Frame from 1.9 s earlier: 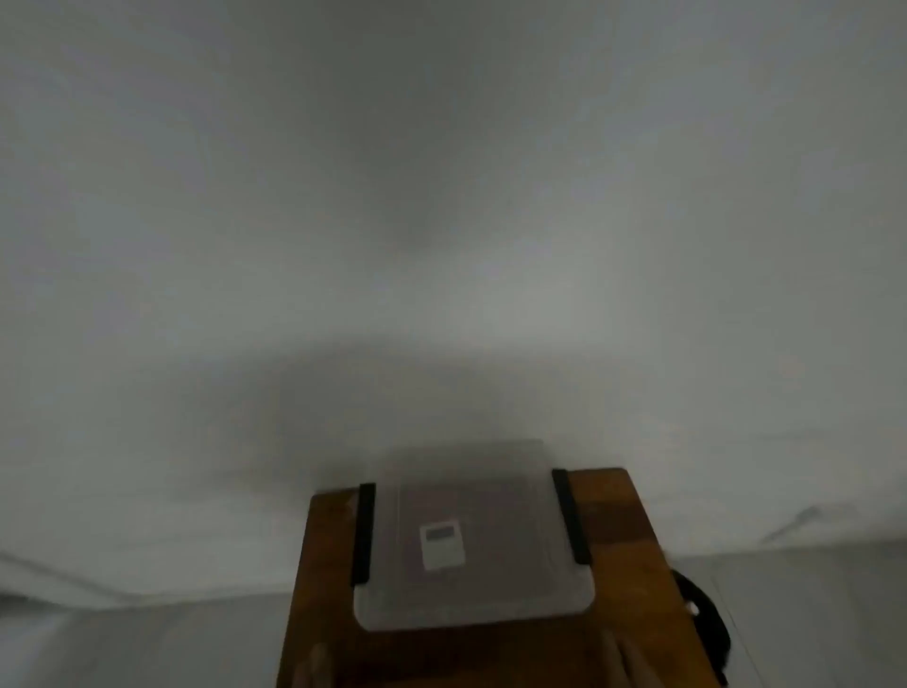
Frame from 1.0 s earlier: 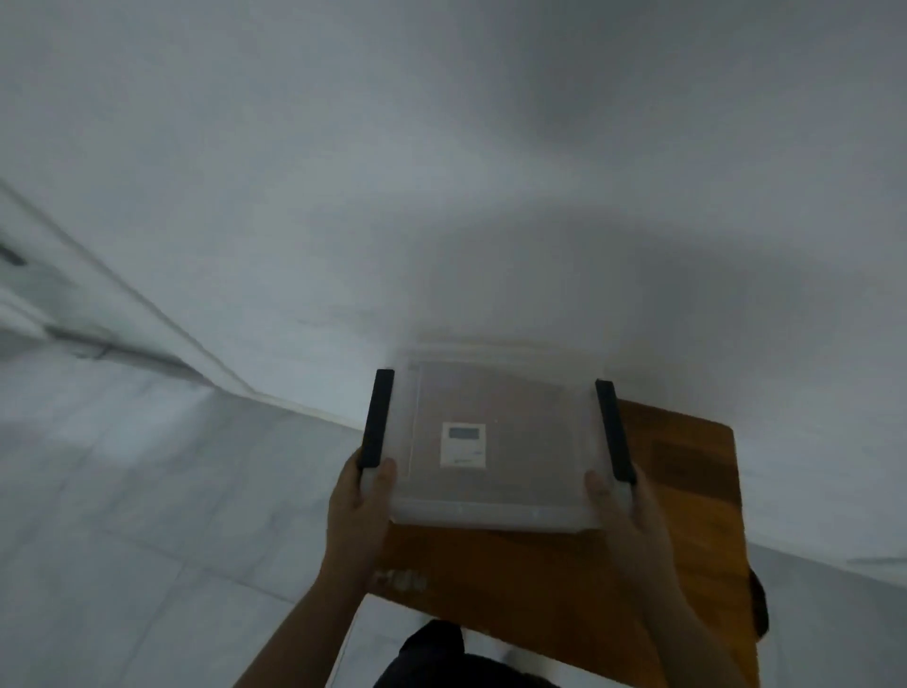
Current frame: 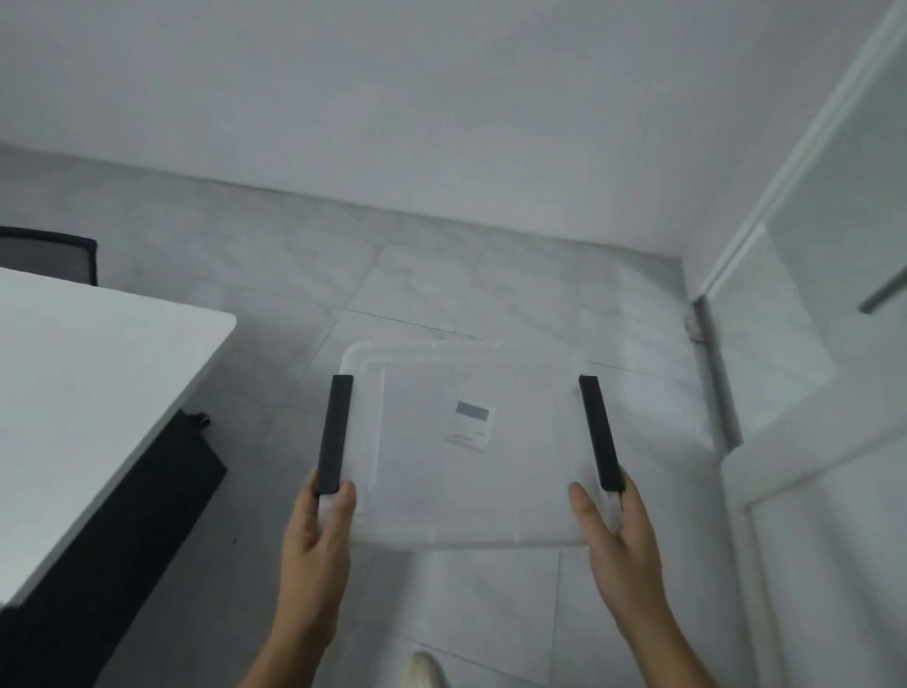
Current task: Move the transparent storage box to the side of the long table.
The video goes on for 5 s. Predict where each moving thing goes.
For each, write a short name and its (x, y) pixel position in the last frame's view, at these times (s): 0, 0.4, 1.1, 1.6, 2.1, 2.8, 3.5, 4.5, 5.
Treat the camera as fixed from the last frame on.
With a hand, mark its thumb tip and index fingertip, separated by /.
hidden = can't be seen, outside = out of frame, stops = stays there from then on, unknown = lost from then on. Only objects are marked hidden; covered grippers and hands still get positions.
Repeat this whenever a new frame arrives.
transparent storage box with black latches: (469, 448) (411, 274) (242, 137) (165, 82) (40, 53) outside outside outside outside
transparent box lid: (469, 443) (411, 269) (240, 134) (164, 81) (38, 51) outside outside outside outside
small white digital timer: (471, 424) (416, 280) (245, 150) (172, 98) (45, 67) outside outside outside outside
left hand: (346, 483)/(347, 463) (328, 302)/(326, 293) (195, 164)/(181, 171) (125, 95)/(115, 94) (9, 72)/outside outside outside outside outside
right hand: (573, 486)/(597, 454) (482, 289)/(498, 271) (293, 128)/(297, 120) (211, 85)/(215, 78) (85, 47)/(88, 45) outside outside outside outside

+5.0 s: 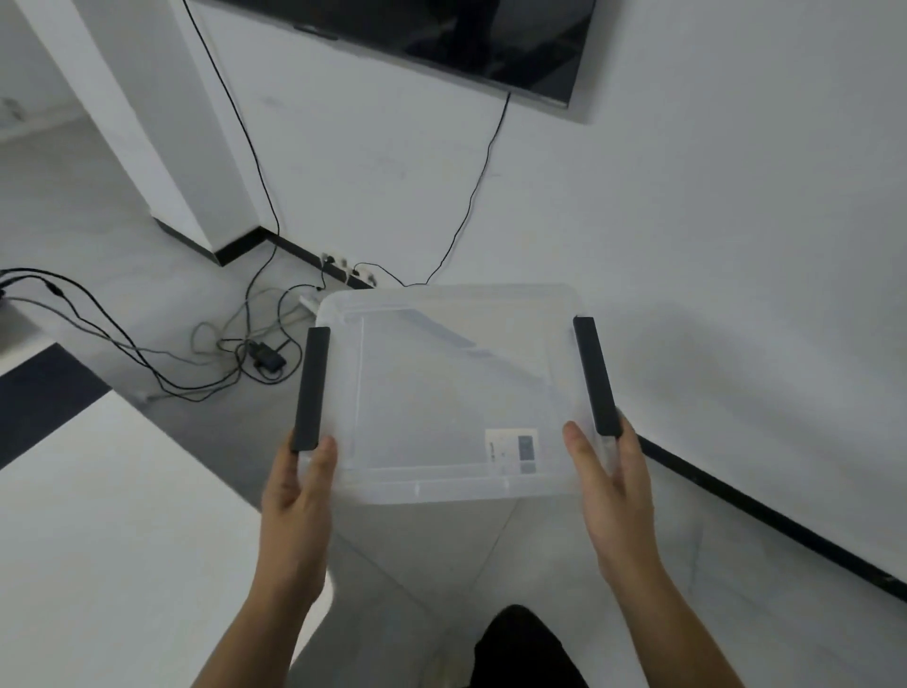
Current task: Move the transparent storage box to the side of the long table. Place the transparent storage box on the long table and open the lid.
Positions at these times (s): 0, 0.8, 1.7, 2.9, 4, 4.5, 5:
transparent storage box with black latches: (456, 394) (63, 307) outside outside outside stops
transparent box lid: (456, 389) (53, 295) outside outside outside (74, 438) (66, 431)
small white digital timer: (512, 451) (168, 320) outside outside stops
left hand: (327, 440)/(323, 414) (19, 401)/outside outside outside (20, 478)/(11, 500) (116, 495)/(109, 521) outside
right hand: (571, 427)/(597, 394) (146, 257)/(137, 240) outside outside (26, 365)/(7, 359) (74, 384)/(56, 382) outside

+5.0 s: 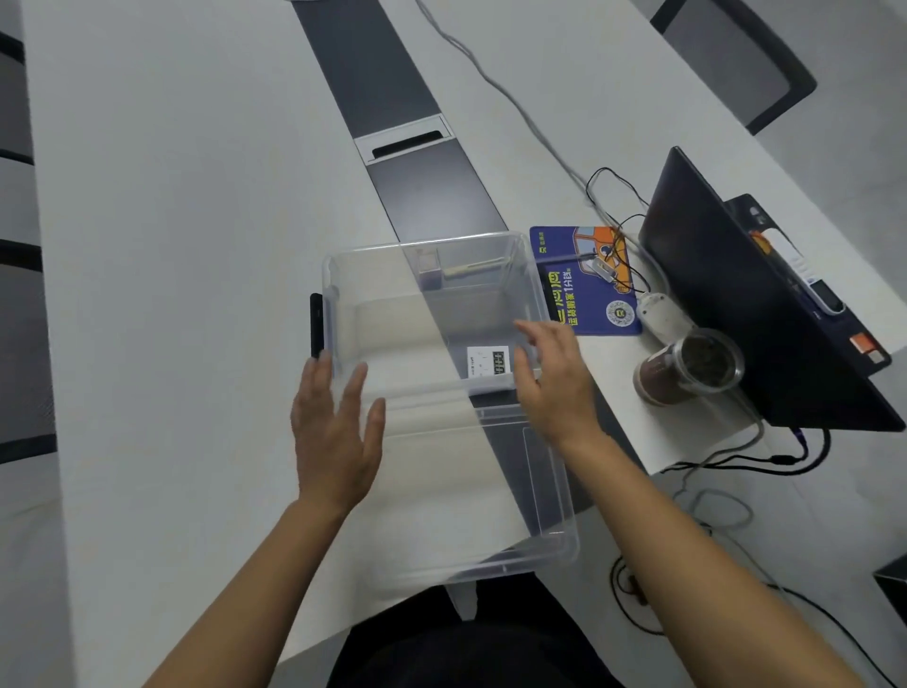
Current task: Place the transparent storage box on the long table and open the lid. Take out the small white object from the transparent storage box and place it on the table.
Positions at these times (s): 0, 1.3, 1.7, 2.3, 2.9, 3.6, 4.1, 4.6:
small white digital timer: (488, 362) (462, 359) (394, 433) (399, 438) (370, 437) (293, 494) (234, 509) (226, 507)
left hand: (375, 403)/(358, 368) (377, 388)/(367, 361) (362, 412)/(385, 419) (378, 445)/(382, 439) (339, 446)/(361, 445) (254, 503)/(266, 489) (207, 524)/(201, 509) (202, 527)/(173, 505)
right hand: (520, 347)/(519, 321) (481, 347)/(475, 359) (402, 463)/(404, 432) (424, 436)/(426, 414) (392, 442)/(393, 417) (309, 511)/(297, 495) (252, 514)/(257, 486) (271, 501)/(291, 457)

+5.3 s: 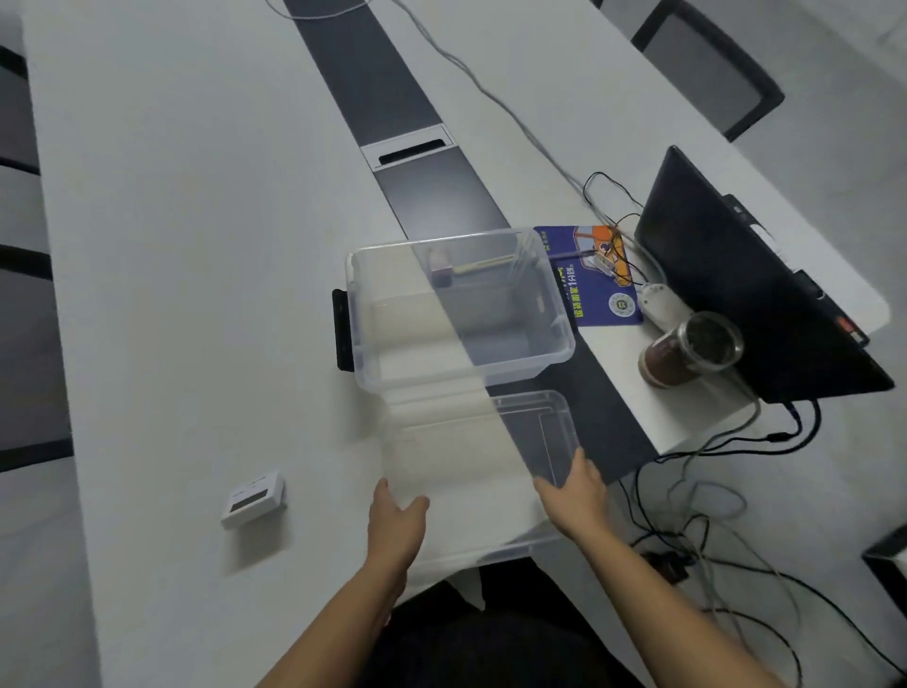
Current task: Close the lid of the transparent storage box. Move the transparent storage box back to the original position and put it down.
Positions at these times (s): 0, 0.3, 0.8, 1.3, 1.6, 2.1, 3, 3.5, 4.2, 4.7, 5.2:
transparent storage box with black latches: (456, 311) (456, 311) (456, 311) (454, 323) (462, 376) (466, 385) (469, 378) (382, 376) outside outside outside
transparent box lid: (482, 482) (472, 489) (462, 308) (454, 316) (462, 370) (466, 380) (468, 374) (377, 366) outside outside outside
left hand: (420, 500)/(384, 479) (397, 507)/(371, 501) (365, 349)/(354, 334) (360, 344)/(344, 304) (368, 419)/(348, 383) (382, 394)/(321, 409) (411, 394)/(351, 372) (277, 451)/(196, 437) unknown
right hand: (538, 477)/(583, 449) (553, 484)/(575, 470) (568, 315)/(574, 296) (553, 312)/(565, 286) (569, 367)/(573, 337) (561, 375)/(606, 364) (536, 376)/(585, 353) (481, 350)/(501, 293) outside outside outside

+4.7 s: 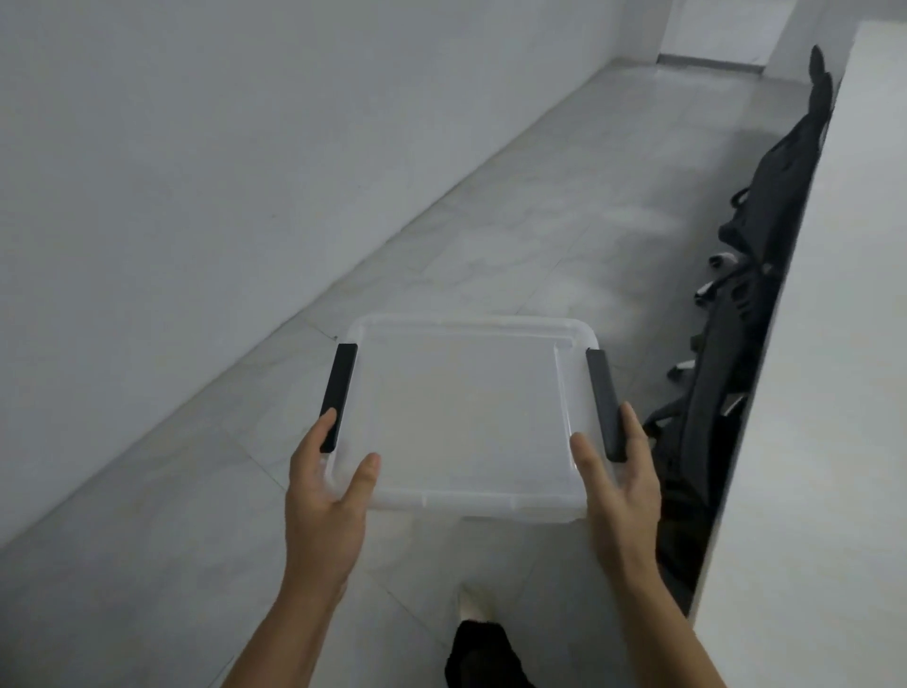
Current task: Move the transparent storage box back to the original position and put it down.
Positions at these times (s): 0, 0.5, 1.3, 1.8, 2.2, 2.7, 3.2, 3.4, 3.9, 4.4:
transparent storage box with black latches: (468, 420) (470, 186) (640, 49) outside outside outside outside outside outside outside
transparent box lid: (468, 411) (470, 181) (642, 45) outside outside outside outside outside outside outside
left hand: (374, 455)/(334, 409) (406, 208)/(379, 182) (594, 54)/(583, 35) outside outside outside outside outside outside outside
right hand: (580, 444)/(619, 398) (532, 187)/(575, 182) (670, 59)/(715, 66) outside outside outside outside outside outside outside

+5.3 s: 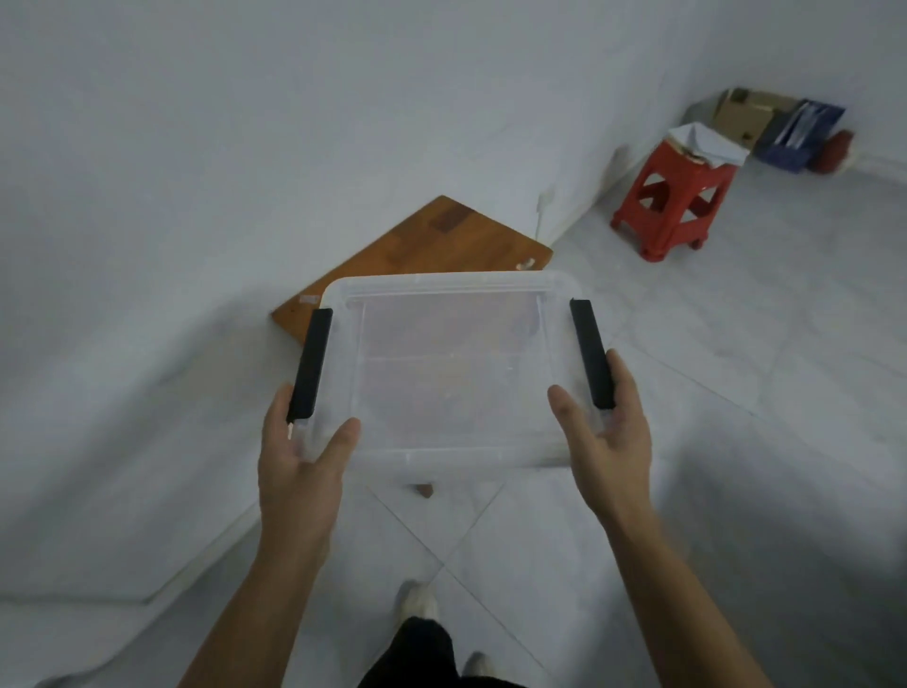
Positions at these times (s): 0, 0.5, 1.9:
transparent storage box with black latches: (452, 376) (411, 229) (395, 214)
transparent box lid: (452, 367) (410, 225) (391, 210)
left hand: (352, 417)/(291, 378) (369, 252)/(338, 252) (413, 224)/(338, 246)
right hand: (560, 388)/(612, 348) (467, 220)/(500, 191) (427, 192)/(427, 184)

